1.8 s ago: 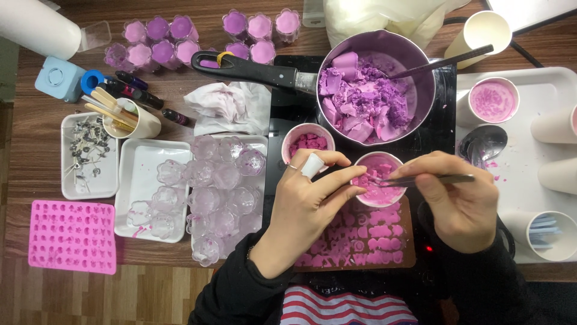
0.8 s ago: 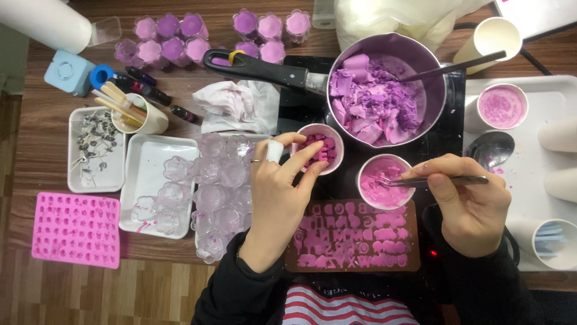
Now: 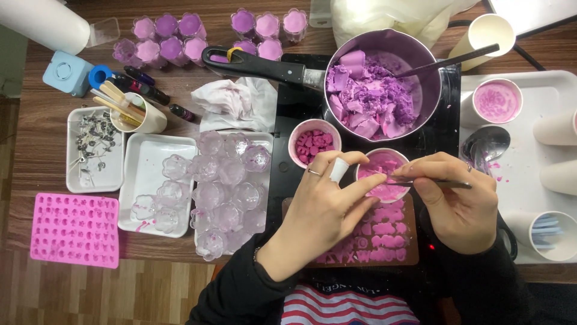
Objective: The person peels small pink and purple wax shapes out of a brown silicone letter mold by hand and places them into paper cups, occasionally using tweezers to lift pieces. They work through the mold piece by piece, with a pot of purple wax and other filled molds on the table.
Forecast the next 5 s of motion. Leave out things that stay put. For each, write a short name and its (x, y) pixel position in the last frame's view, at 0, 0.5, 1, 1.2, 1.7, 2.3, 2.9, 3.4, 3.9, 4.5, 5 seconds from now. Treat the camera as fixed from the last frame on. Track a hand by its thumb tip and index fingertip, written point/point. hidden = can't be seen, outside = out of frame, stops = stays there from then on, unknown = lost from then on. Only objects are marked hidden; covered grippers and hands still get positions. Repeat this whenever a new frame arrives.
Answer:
small metal fork: (426, 182) (424, 188) (423, 187) (432, 191) (349, 237) (358, 247) (348, 241) (349, 240) (353, 236) (351, 238) (349, 242)
left hand: (376, 201)/(383, 176) (365, 194)/(376, 167) (362, 196)/(363, 169) (339, 201)/(339, 176) (313, 225)/(306, 199) (316, 231)/(306, 204) (312, 223)/(300, 194) (317, 224)/(299, 190) (318, 222)/(304, 194) stops
right hand: (415, 176)/(408, 168) (414, 184)/(408, 170) (415, 185)/(411, 176) (423, 186)/(419, 181) (349, 246)/(346, 236) (347, 246)/(345, 235) (332, 239)/(325, 216) (331, 238)/(328, 213) (331, 237)/(329, 216) (331, 231)/(328, 213) (332, 229)/(330, 213)

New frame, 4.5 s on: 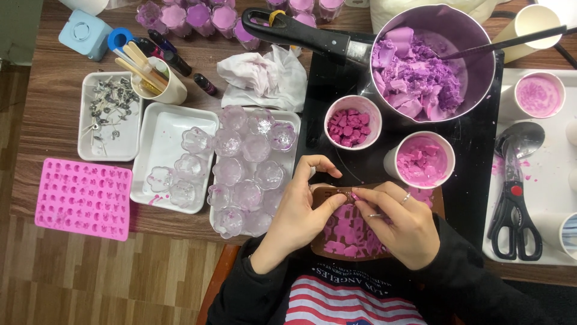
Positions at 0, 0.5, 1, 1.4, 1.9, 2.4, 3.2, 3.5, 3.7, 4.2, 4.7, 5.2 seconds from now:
small metal fork: (379, 215) (377, 219) (384, 218) (424, 212) (457, 204) (447, 201) (428, 188) (427, 188) (429, 193) (396, 218) (388, 219) (383, 218)
small pink wax letter: (354, 196) (355, 194) (360, 192) (381, 196) (405, 192) (368, 180) (349, 128) (347, 127) hidden hidden hidden hidden
small pink wax letter: (355, 185) (355, 185) (355, 185) (355, 185) (355, 185) (355, 185) (355, 185) (355, 185) (355, 185) (355, 185) (357, 193) (357, 196)
left hand: (344, 196)/(333, 167) (343, 197)/(332, 167) (338, 193)/(327, 169) (339, 186)/(334, 169) (406, 203)/(415, 181) (378, 191)/(369, 168) (347, 135)/(348, 115) (344, 132)/(348, 108) (342, 143)/(343, 123) (349, 201)/(345, 174) (352, 199)/(347, 173) (351, 201)/(342, 168)
right hand: (357, 207)/(356, 188) (359, 205)/(358, 188) (366, 198)/(365, 185) (391, 205)/(387, 194) (420, 198)/(412, 192) (412, 197)/(403, 189) (392, 184)/(384, 174) (392, 186)/(383, 174) (393, 189)/(388, 175) (372, 221)/(368, 198) (367, 212)/(364, 190) (361, 210)/(361, 189)

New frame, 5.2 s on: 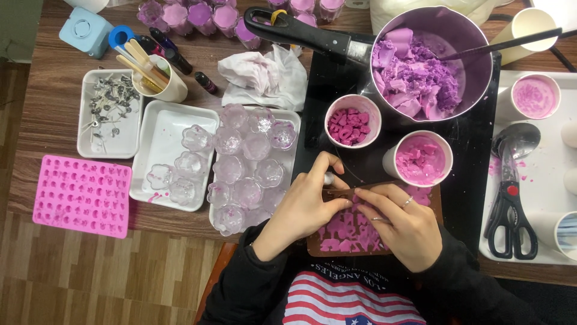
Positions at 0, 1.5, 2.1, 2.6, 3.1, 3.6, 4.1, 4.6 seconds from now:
small metal fork: (380, 219) (388, 213) (395, 209) (433, 210) (453, 206) (513, 200) (496, 181) (478, 178)
small pink wax letter: (355, 198) hidden (362, 194) (378, 197) (390, 196) (405, 190) (415, 165) (419, 158)
left hand: (349, 202)/(340, 169) (351, 199)/(341, 179) (348, 199)/(339, 179) (363, 209)/(362, 183) (389, 212)/(390, 189) (404, 199)/(408, 178) (413, 174)/(417, 150) (419, 164)/(425, 143)
right hand: (359, 211)/(359, 190) (361, 207)/(361, 192) (368, 206)/(369, 191) (387, 207)/(386, 194) (413, 203)/(404, 190) outside/(501, 193) (462, 180)/(467, 164) (442, 171)/(455, 157)

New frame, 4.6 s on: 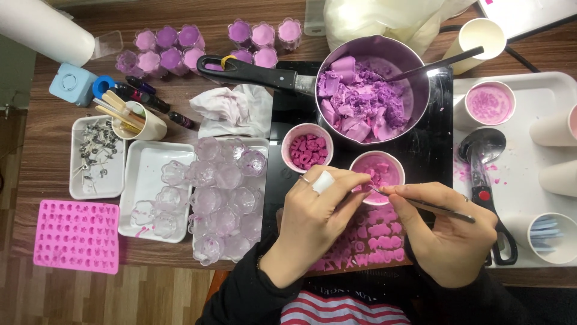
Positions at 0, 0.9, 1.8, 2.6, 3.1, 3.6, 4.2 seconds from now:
small metal fork: (422, 203) (417, 198) (411, 195) (409, 190) (408, 189) (405, 193) (413, 201)
right hand: (391, 197)/(400, 183) (389, 187)/(395, 178) (388, 188)/(392, 178) (384, 187)/(386, 176) (383, 186)/(387, 176) (379, 184)/(384, 176) (385, 192)/(386, 183)

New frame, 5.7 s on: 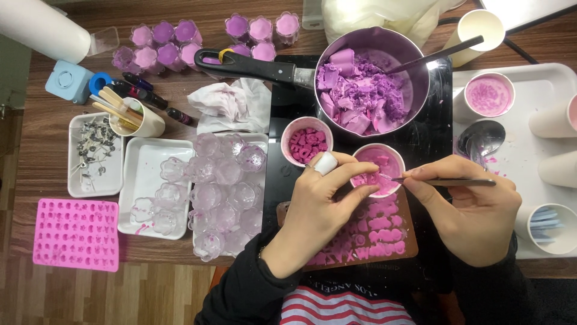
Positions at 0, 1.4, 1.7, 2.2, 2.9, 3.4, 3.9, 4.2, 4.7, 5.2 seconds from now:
small metal fork: (442, 181) (407, 178) (423, 180) (427, 170) (418, 179) (419, 176) (416, 175) (412, 178) (410, 177) (414, 173)
left hand: (373, 189)/(374, 169) (359, 189)/(366, 166) (365, 182)/(364, 162) stops
right hand: (409, 181)/(414, 168) (383, 174)/(391, 165) (395, 174)/(404, 167) (401, 174)/(407, 163) (391, 179)/(395, 169) (394, 177)/(400, 164) (391, 175)/(395, 165) stops

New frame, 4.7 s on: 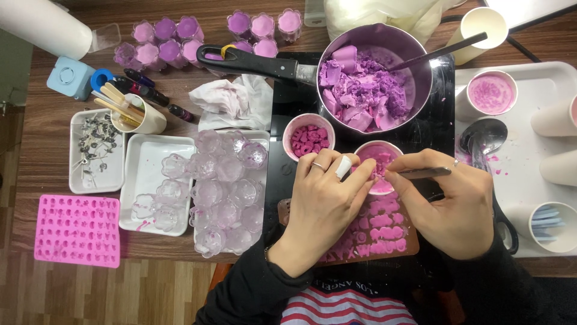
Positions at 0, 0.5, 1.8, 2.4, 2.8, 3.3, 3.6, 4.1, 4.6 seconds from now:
small metal fork: (413, 174) (417, 171) (424, 169) (420, 170) (412, 173) (413, 170) (404, 176) (407, 175) (442, 168)
right hand: (393, 175)/(395, 163) (391, 173)/(395, 163) (396, 174)/(402, 161) (395, 173)/(398, 160) (387, 175)/(391, 165) (388, 169)/(392, 161) (382, 175)/(386, 165) (385, 173)/(390, 162) (410, 167)/(422, 154)

